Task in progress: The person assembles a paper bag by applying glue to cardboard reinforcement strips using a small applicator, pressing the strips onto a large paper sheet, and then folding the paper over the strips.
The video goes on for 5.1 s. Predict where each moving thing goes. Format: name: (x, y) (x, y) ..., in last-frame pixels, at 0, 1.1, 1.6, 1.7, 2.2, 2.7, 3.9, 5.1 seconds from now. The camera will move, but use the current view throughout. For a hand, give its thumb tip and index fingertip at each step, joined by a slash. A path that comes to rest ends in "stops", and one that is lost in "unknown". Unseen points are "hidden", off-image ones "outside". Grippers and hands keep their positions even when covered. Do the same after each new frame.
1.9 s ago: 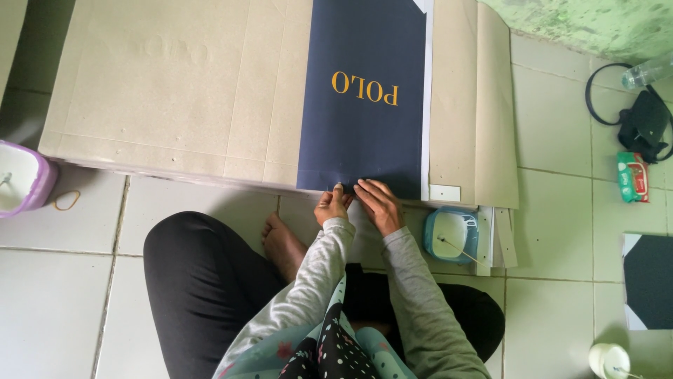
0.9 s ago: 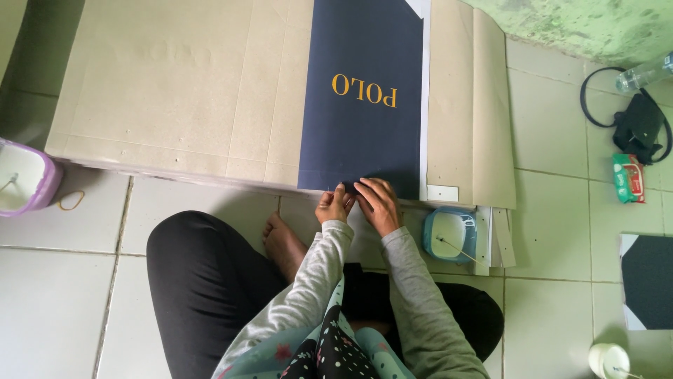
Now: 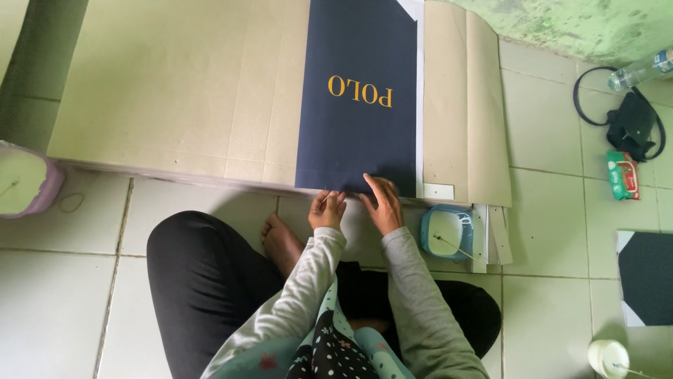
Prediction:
navy POLO paper bag sheet: (373, 96) (371, 98) (368, 98) (367, 99) (366, 100) (364, 100) (366, 99) (320, 93)
left hand: (333, 192)/(330, 192) (329, 201)/(332, 181) (326, 191)/(329, 188) (325, 191)/(328, 191) (330, 196)/(328, 192) (329, 197)/(327, 191) (326, 176)/(301, 144) (293, 168)/(280, 131)
right hand: (361, 193)/(364, 174) (404, 190)/(424, 171) (396, 202)/(405, 203) (385, 199)/(387, 200) (377, 191)/(379, 197) (371, 191)/(374, 195) (383, 196)/(419, 182) (436, 182)/(456, 170)

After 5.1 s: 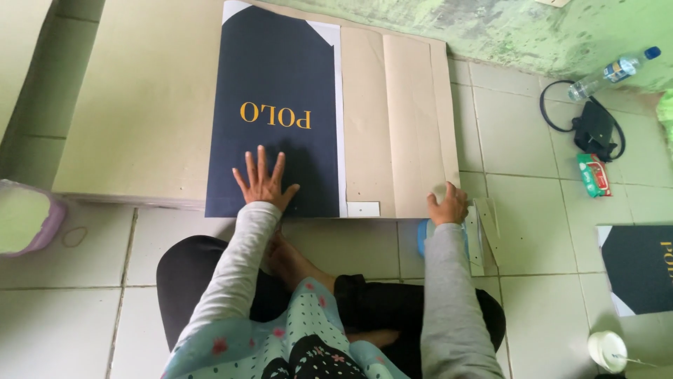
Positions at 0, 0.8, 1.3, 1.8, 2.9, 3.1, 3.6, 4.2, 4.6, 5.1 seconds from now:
navy POLO paper bag sheet: (316, 118) (315, 115) (299, 117) (300, 118) (303, 118) (304, 119) stops
left hand: (295, 190)/(282, 155) (316, 200)/(302, 166) (318, 192)/(311, 168) (336, 197)/(338, 177) (337, 199)/(338, 176) (340, 198)/(340, 177) (327, 328)/(329, 315) (322, 273)/(322, 269) (325, 264)/(324, 263) (296, 246)/(296, 249)
right hand: (429, 194)/(447, 182) (441, 171)/(443, 161) (341, 204)/(335, 193) (355, 192)/(360, 168) (352, 228)/(356, 186) (364, 226)/(364, 204) (385, 229)/(387, 219) (394, 232)/(395, 220) (399, 235)/(395, 221) (406, 217)/(406, 211)

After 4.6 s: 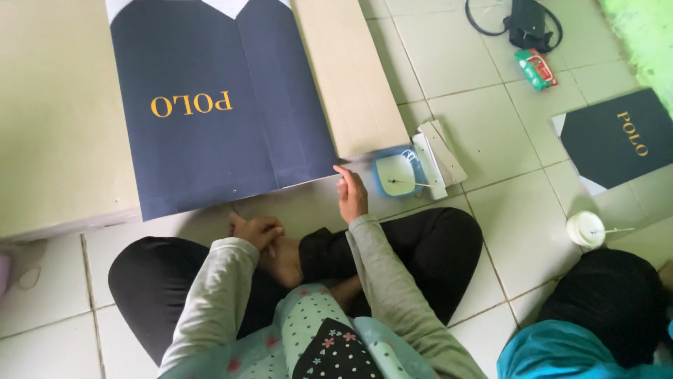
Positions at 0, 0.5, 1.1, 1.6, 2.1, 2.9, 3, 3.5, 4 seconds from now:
navy POLO paper bag sheet: (221, 97) (221, 97) (221, 97) (219, 93) (222, 90) (297, 101) (302, 97) (306, 102) (254, 91)
left hand: (282, 228)/(282, 229) (247, 220)/(249, 223) (260, 138)/(262, 127) (252, 191)/(261, 169) (254, 203)/(268, 171) (212, 152)/(186, 145) (228, 162)/(201, 158) (232, 171)/(216, 164) (181, 164)/(159, 152)
right hand: (343, 178)/(335, 166) (345, 159)/(345, 154) (285, 187)/(286, 163) (297, 180)/(289, 174) (305, 169)/(290, 164) (224, 174)/(218, 161) (220, 169)/(217, 154) (420, 120)/(434, 119) (373, 121)/(384, 111)

